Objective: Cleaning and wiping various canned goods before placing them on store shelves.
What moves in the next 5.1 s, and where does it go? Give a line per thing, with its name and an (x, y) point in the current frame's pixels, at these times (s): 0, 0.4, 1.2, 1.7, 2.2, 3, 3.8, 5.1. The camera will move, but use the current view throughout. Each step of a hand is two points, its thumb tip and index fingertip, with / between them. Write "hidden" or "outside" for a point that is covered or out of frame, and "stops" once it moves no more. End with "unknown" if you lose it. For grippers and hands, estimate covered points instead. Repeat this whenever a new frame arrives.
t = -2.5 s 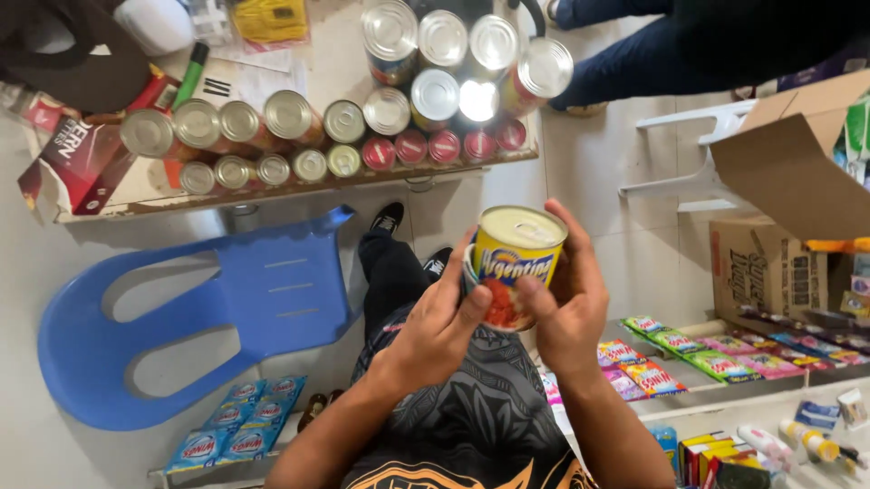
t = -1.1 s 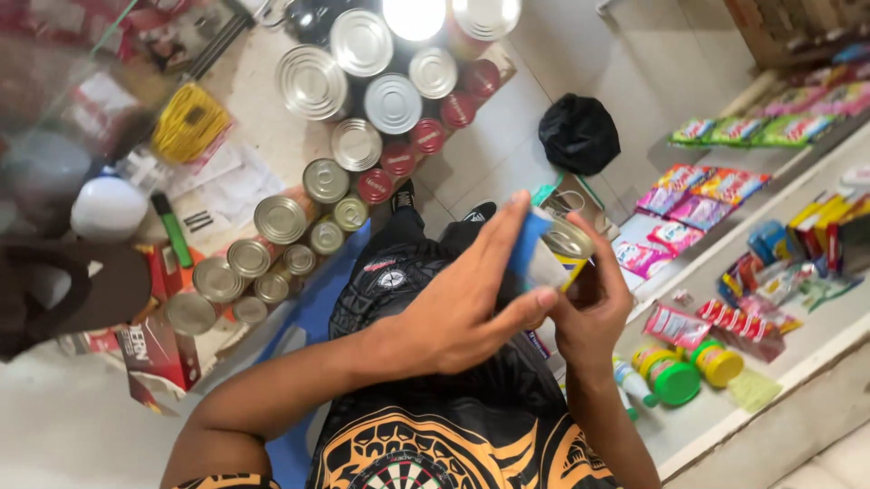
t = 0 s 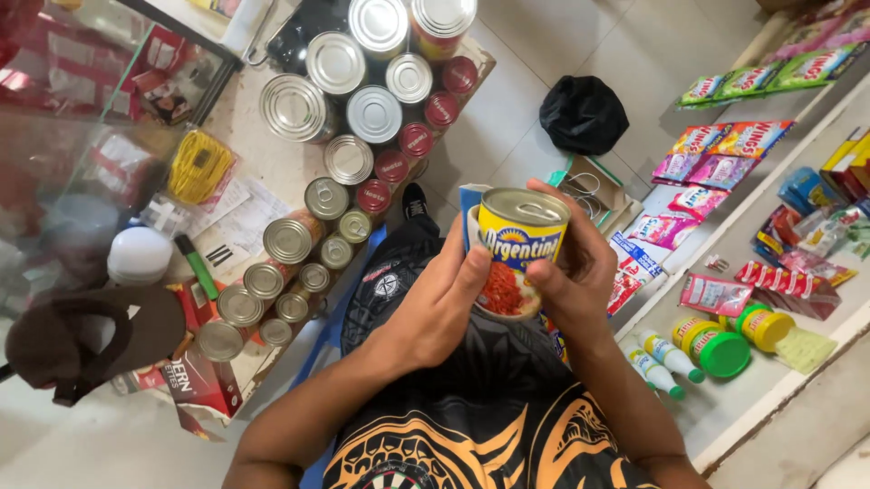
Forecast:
yellow Argentina corned beef can: (517, 253) (516, 258) (490, 230) (500, 231) (484, 250) (530, 235) (546, 245) (501, 247)
blue and teal striped cloth: (472, 215) (475, 207) (446, 197) (472, 230) (447, 209) (505, 233) (519, 237) (411, 165)
left hand: (491, 249)/(492, 182) (490, 242)/(501, 194) (455, 229)/(458, 171) (474, 239)/(464, 178) (437, 238)/(464, 176) (507, 270)/(497, 207) (530, 285)/(522, 200) (405, 159)/(401, 138)
right hand: (521, 275)/(539, 187) (531, 263)/(530, 188) (462, 272)/(512, 178) (501, 252)/(518, 195) (463, 293)/(503, 203) (500, 268)/(548, 200) (506, 278)/(570, 205) (470, 282)/(518, 205)

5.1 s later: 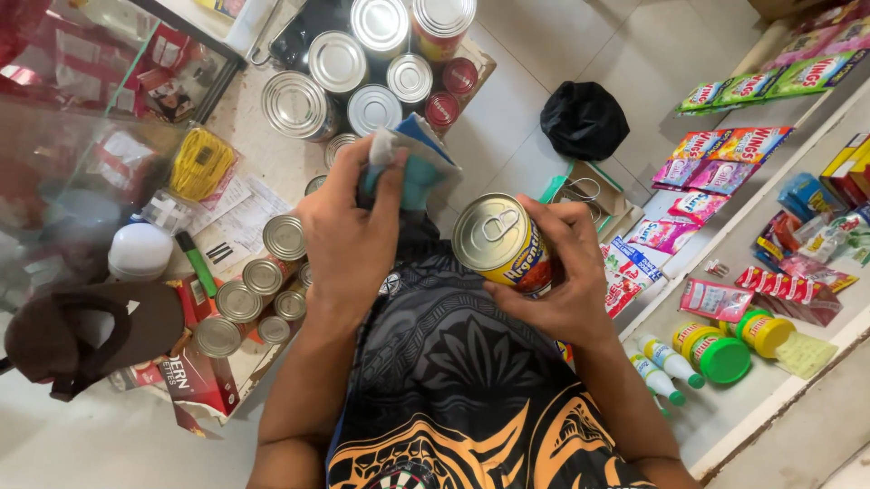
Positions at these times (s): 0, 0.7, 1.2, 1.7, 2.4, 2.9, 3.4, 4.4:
yellow Argentina corned beef can: (506, 244) (507, 222) hidden hidden (518, 241) (514, 247) (511, 246) (604, 297)
blue and teal striped cloth: (408, 166) (413, 201) (463, 263) (480, 223) (498, 208) (495, 216) (489, 207) (624, 259)
left hand: (401, 160)/(396, 141) (398, 195)/(389, 155) (470, 309)/(468, 209) (455, 223)/(442, 159) (516, 262)/(492, 184) (449, 265)/(494, 197) (475, 234)/(492, 193) (612, 277)/(631, 257)
right hand: (477, 281)/(520, 201) (476, 253)/(512, 179) (464, 288)/(490, 210) (489, 280)/(525, 210) (484, 270)/(517, 204) (484, 275)/(518, 205) (478, 265)/(523, 203) (563, 294)/(640, 271)

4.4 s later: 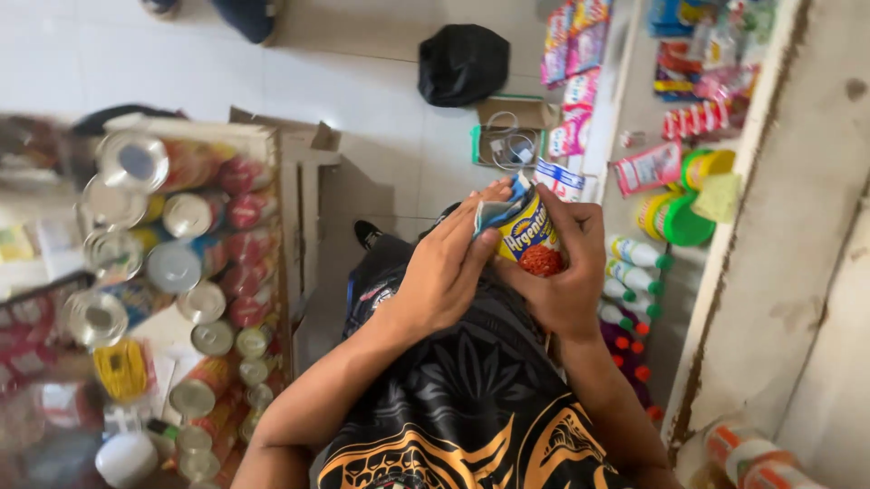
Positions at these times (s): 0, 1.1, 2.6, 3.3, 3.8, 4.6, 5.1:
yellow Argentina corned beef can: (527, 235) (515, 251) (608, 446) (591, 447) (594, 445) (565, 460) (569, 453)
blue and teal striped cloth: (500, 206) (530, 200) (613, 424) (608, 411) (601, 399) (639, 463) (630, 448)
left hand: (496, 233)/(509, 197) (515, 212)/(505, 241) (571, 424)/(625, 410) (635, 415)/(638, 414) (622, 421)/(643, 411) (638, 471)/(671, 472) (628, 469)/(669, 451)
right hand: (493, 255)/(542, 191) (485, 245)/(538, 254) (577, 412)/(636, 488) (551, 399)/(622, 481) (547, 404)/(627, 483) (536, 441)/(601, 477) (541, 453)/(603, 469)

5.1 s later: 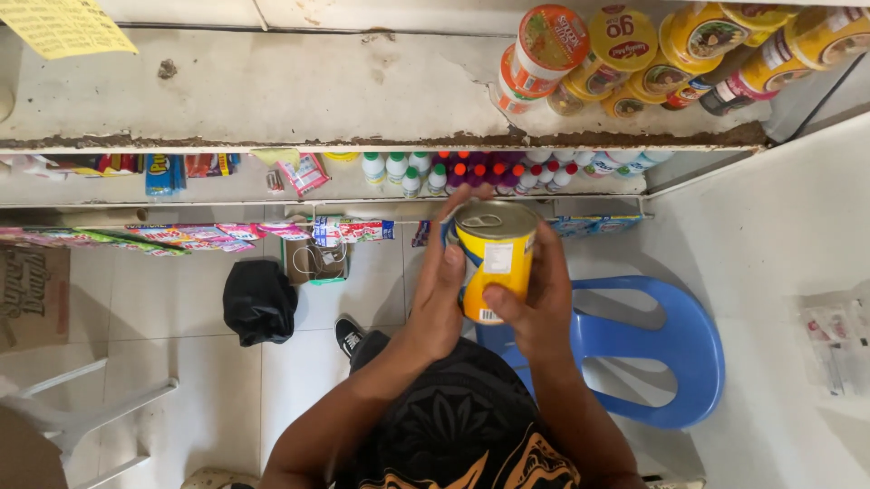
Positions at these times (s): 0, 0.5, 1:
yellow Argentina corned beef can: (492, 261) (469, 269) (484, 270)
left hand: (453, 246)/(465, 185) (420, 238)/(450, 191) (440, 240)/(465, 192)
right hand: (483, 293)/(514, 222) (454, 307)/(472, 239) (481, 299)/(487, 247)

